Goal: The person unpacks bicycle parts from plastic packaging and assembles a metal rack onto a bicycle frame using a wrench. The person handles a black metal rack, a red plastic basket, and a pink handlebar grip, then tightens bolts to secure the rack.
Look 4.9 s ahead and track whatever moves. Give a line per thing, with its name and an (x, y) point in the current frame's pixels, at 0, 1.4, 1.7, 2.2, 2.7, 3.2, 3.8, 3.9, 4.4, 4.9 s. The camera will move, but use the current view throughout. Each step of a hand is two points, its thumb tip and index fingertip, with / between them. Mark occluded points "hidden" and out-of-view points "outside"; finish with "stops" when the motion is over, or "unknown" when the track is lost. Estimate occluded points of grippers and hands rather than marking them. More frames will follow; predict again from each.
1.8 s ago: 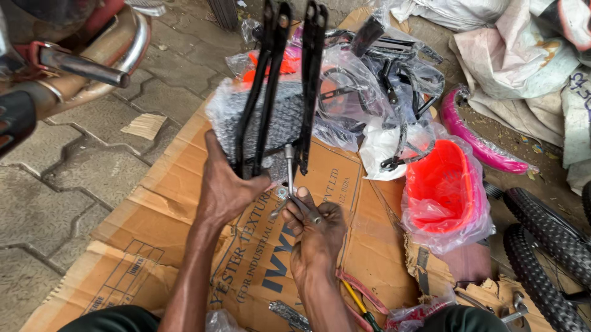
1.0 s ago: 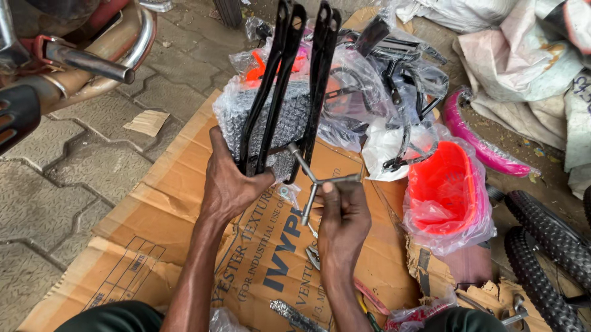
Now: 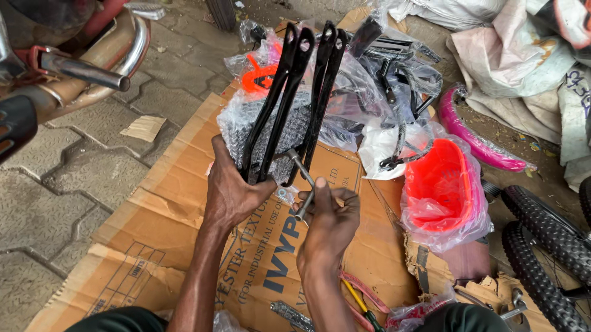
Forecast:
Y-shaped metal socket wrench: (314, 187) (305, 198) (318, 212) (320, 196) (312, 183) (300, 178) (308, 178) (311, 180) (299, 179) (316, 185)
left hand: (275, 176)/(235, 140) (264, 172)/(227, 145) (264, 173)/(227, 142) (263, 175)/(230, 145) (266, 175)/(225, 137) (268, 171)/(222, 130) (267, 166)/(233, 139) (269, 168)/(234, 140) (270, 175)/(218, 134) (267, 168)/(231, 137)
right hand: (324, 184)/(327, 187) (325, 182)/(293, 195) (312, 206)/(312, 208) (318, 193)/(317, 181) (314, 191)/(307, 169) (311, 162)/(301, 166) (306, 174)/(308, 169) (309, 175)/(312, 166) (308, 160)/(301, 171) (304, 178)/(307, 185)

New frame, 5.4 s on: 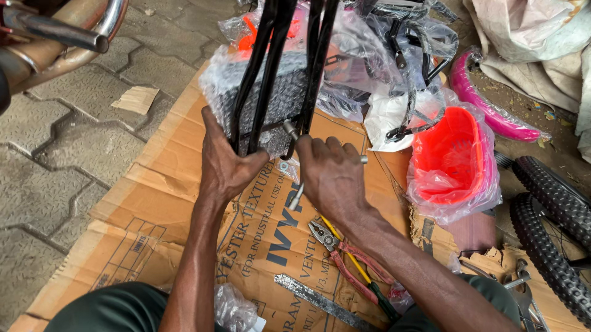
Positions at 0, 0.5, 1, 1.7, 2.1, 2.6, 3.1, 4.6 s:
black metal rack with bubble-wrapped seat pad: (269, 90) (271, 90) (268, 90) (278, 91) (283, 101) (276, 101) (272, 101) (263, 102)
Y-shaped metal socket wrench: (310, 160) (304, 161) (294, 161) (288, 177) (280, 186) (290, 179) (310, 169) (329, 211)
left hand: (263, 151)/(223, 115) (265, 155)/(211, 112) (258, 152)/(222, 119) (262, 155)/(217, 101) (269, 164)/(232, 115) (272, 168)/(230, 115) (262, 164)/(225, 117) (249, 157)/(218, 107)
right hand: (311, 156)/(312, 153) (297, 149)/(305, 159) (303, 141)/(298, 151) (285, 173)/(285, 164) (273, 164)/(279, 178) (268, 159)/(264, 179) (296, 161)/(305, 176) (329, 193)/(324, 204)

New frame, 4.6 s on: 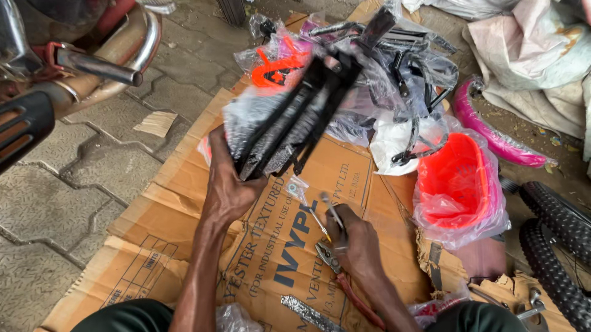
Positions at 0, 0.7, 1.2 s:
black metal rack with bubble-wrapped seat pad: (277, 122) (239, 115) (166, 133)
left hand: (263, 173)/(236, 126) (198, 154)/(216, 113) (143, 151)/(137, 131)
right hand: (339, 208)/(334, 219) (286, 179)/(283, 177) (179, 192)/(191, 168)

